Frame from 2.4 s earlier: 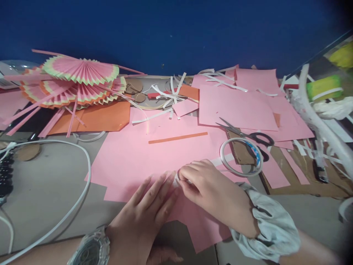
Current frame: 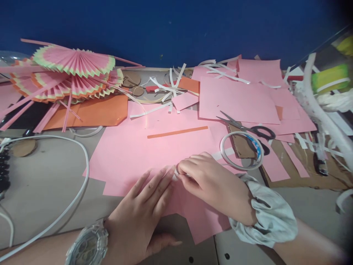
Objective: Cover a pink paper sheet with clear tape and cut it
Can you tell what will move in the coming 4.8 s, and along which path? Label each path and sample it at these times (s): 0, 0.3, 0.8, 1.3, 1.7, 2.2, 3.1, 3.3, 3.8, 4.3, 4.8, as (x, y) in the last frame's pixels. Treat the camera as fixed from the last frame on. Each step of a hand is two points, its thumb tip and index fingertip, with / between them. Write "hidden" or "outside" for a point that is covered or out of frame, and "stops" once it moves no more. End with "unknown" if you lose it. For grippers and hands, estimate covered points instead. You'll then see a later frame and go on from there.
pink paper sheet with taped edge: (199, 201) (199, 202) (199, 203) (204, 203) (198, 200) (206, 194) (206, 192) (205, 193) (206, 194) (205, 196) (208, 199)
left hand: (179, 242)/(177, 182) (180, 238)/(174, 182) (179, 234)/(176, 181) (182, 243)/(177, 179) (170, 198)/(176, 176) (178, 224)/(177, 179) (173, 230)/(175, 185) (175, 229)/(176, 183) (182, 231)/(182, 177) (185, 222)/(188, 176) (173, 211)/(185, 179)
right hand: (182, 173)/(188, 182) (183, 174)/(188, 182) (181, 175)/(185, 182) (185, 179)/(186, 186) (198, 160)/(197, 163) (199, 167)/(207, 172) (201, 165)/(203, 170) (201, 165)/(202, 171) (202, 164)/(202, 171) (199, 165)/(200, 169) (208, 161)/(208, 166)

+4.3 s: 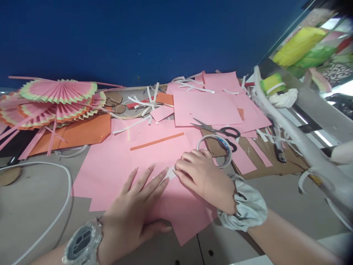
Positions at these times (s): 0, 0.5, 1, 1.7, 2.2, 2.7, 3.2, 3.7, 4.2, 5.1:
pink paper sheet with taped edge: (185, 197) (187, 199) (180, 197) (176, 196) (175, 194) (175, 196) (176, 196) (173, 205) (174, 204) (171, 201)
roll of clear tape: (214, 152) (214, 152) (213, 151) (216, 153) (215, 154) (215, 154) (216, 153) (210, 158) (211, 158) (211, 161)
pink sheet with orange strip: (159, 156) (159, 156) (149, 161) (148, 159) (148, 159) (148, 159) (148, 159) (140, 165) stops
left hand: (168, 225)/(169, 181) (158, 217)/(165, 183) (147, 222)/(153, 189) (171, 222)/(167, 176) (170, 223)/(167, 178) (170, 222)/(166, 177) (175, 223)/(173, 173) (159, 225)/(165, 184) (182, 230)/(177, 177) (181, 229)/(173, 178)
right hand: (177, 169)/(180, 173) (182, 164)/(186, 169) (193, 160)/(188, 157) (180, 166)/(188, 169) (182, 164)/(188, 169) (182, 163)/(186, 168) (181, 163)/(188, 168) (184, 167)/(184, 170) (179, 171)/(184, 173) (183, 167)/(185, 173)

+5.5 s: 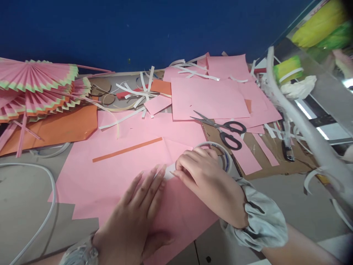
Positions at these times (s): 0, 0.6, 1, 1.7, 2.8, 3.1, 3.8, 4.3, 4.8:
pink paper sheet with taped edge: (168, 210) (167, 209) (164, 211) (163, 210) (164, 210) (164, 210) (164, 214) stops
roll of clear tape: (213, 159) (212, 159) (208, 168) (209, 166) (208, 164) (209, 164) (209, 162) (211, 162) (211, 162)
pink sheet with orange strip: (130, 169) (130, 169) (118, 177) stops
left hand: (174, 233)/(166, 183) (175, 233)/(169, 179) (170, 236)/(160, 194) (173, 235)/(168, 178) (173, 238)/(166, 179) (175, 240)/(165, 181) (180, 240)/(177, 178) (180, 238)/(175, 178) unknown
right hand: (179, 168)/(183, 174) (187, 162)/(187, 168) (182, 178)/(184, 171) (185, 168)/(189, 174) (181, 167)/(188, 171) (180, 167)/(187, 170) (182, 165)/(186, 169) stops

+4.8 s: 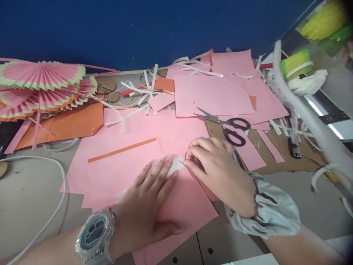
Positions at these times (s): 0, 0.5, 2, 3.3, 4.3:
pink paper sheet with taped edge: (166, 207) (166, 206) (153, 232) (153, 227) (153, 228)
roll of clear tape: (214, 158) (213, 157) (198, 164) stops
right hand: (186, 158)/(190, 162) (188, 158)/(189, 162) (181, 174)/(180, 182) (175, 173)/(181, 178) (177, 162)/(178, 168)

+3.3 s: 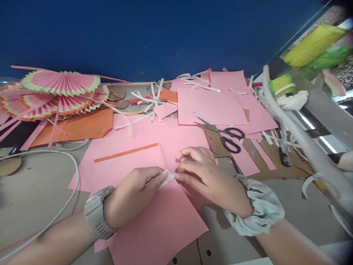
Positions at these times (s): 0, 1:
left hand: (167, 173)/(151, 187) (165, 183)/(153, 193)
right hand: (178, 174)/(182, 180) (179, 164)/(180, 170)

